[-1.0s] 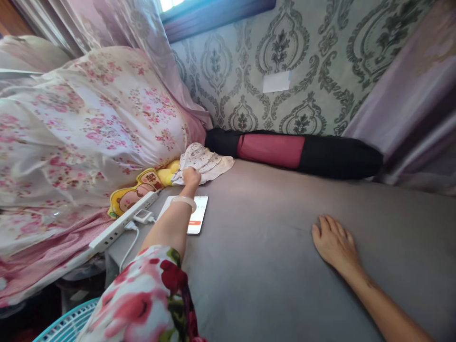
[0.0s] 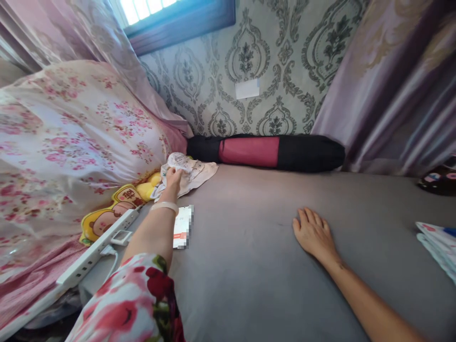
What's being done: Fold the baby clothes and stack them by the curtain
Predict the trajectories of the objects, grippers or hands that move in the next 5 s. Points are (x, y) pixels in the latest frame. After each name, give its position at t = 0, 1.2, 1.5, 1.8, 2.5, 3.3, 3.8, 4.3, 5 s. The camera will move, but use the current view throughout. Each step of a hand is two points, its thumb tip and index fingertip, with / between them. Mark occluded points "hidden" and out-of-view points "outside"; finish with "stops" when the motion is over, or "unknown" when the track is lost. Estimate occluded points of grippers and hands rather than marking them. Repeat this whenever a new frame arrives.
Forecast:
white printed baby shirt: (180, 165) (271, 173) (283, 184) (287, 188) (302, 202) (303, 219) (311, 221) (321, 220) (312, 219)
left hand: (183, 170)/(181, 169) (263, 161)/(262, 163) (274, 162)/(273, 164) (289, 166)/(282, 169) (288, 180)/(282, 174) (282, 206)/(285, 201) (304, 216)/(308, 216) (304, 202)/(309, 204) (311, 208)/(309, 216)
right hand: (297, 220)/(300, 210) (297, 220)/(300, 211) (300, 215)/(306, 212) (300, 214)/(314, 206) (359, 194)/(349, 193) (343, 216)/(334, 210) (323, 219)/(316, 214) (335, 211)/(331, 214) (319, 208)/(313, 208)

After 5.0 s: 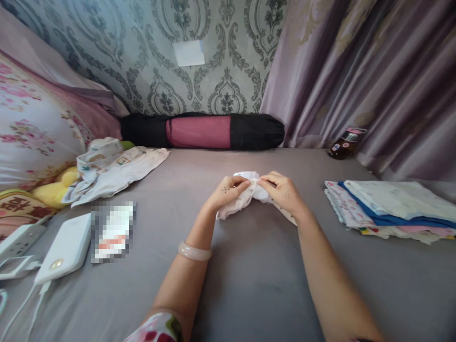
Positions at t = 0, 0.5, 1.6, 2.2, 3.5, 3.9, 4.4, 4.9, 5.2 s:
white printed baby shirt: (254, 192) (268, 191) (255, 191) (257, 192) (253, 205) (243, 215) (255, 165) (250, 139) (246, 165)
left hand: (253, 182)/(252, 190) (260, 197)/(246, 188) (221, 171)/(228, 169) (219, 178)/(226, 177) (217, 171)/(214, 173) (205, 153)/(198, 159) (213, 120)/(209, 123) (218, 117)/(214, 122) (219, 122)/(217, 129)
right hand: (259, 181)/(256, 182) (290, 168)/(288, 171) (287, 169)/(286, 171) (287, 170)/(284, 171) (298, 182)/(289, 179) (292, 158)/(293, 157) (291, 109)/(288, 117) (290, 108)/(288, 114) (287, 116)/(284, 122)

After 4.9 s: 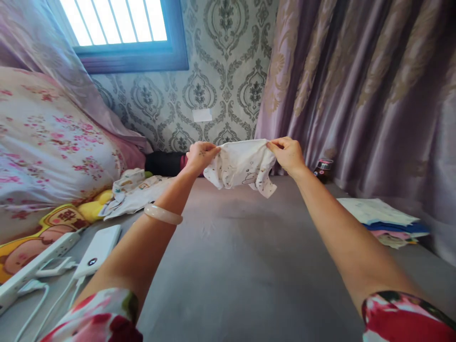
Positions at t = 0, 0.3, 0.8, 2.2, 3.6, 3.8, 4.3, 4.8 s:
white printed baby shirt: (242, 164) (240, 182) (241, 174) (238, 237) (241, 213) (237, 212) stops
left hand: (222, 152)/(219, 155) (222, 155)/(221, 159) (219, 151)/(219, 154) (223, 204)/(222, 206) (233, 198)/(235, 195) (245, 210)/(246, 206) (243, 220)/(245, 214) (242, 220)/(245, 212)
right hand: (262, 147)/(263, 150) (263, 151)/(264, 154) (266, 148)/(263, 151) (249, 203)/(248, 205) unknown

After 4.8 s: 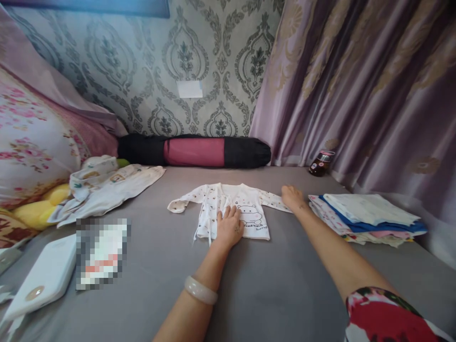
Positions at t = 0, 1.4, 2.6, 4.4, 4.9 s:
left hand: (240, 221)/(241, 211) (229, 210)/(232, 207) (207, 203)/(208, 202) (177, 184)/(174, 189) unknown
right hand: (283, 195)/(279, 193) (245, 192)/(253, 188) (211, 192)/(212, 185) (204, 195)/(208, 187) (203, 195)/(206, 187)

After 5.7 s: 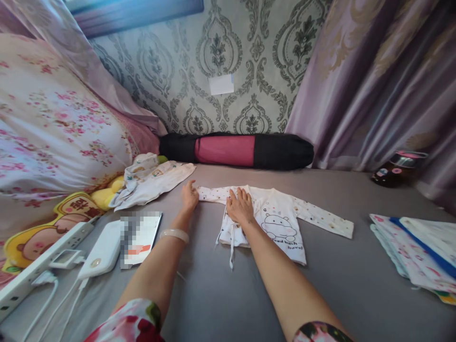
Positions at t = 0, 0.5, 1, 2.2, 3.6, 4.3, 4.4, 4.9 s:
left hand: (196, 190)/(196, 183) (199, 194)/(204, 190) (227, 195)/(232, 192) (228, 243)/(224, 231) (217, 241)/(223, 235) (246, 234)/(247, 234) (248, 237)/(247, 235) (249, 231)/(250, 235)

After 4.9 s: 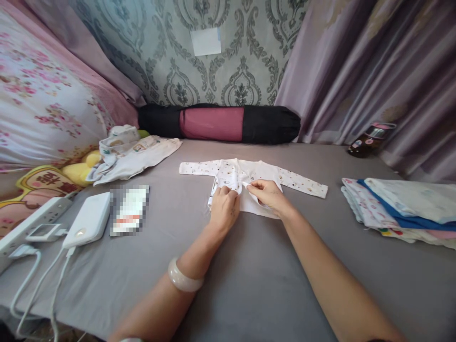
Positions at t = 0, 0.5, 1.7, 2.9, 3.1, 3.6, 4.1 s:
left hand: (238, 196)/(238, 200) (247, 203)/(254, 206) (242, 195)/(239, 187) (236, 193)/(237, 188) (236, 195)/(236, 185) (237, 197)/(237, 184) (237, 198)/(241, 190)
right hand: (247, 186)/(247, 190) (245, 188)/(243, 191) (255, 188)/(251, 191) (250, 176)/(251, 183) (244, 166)/(245, 170) (242, 172)/(244, 170) (244, 168)/(245, 170)

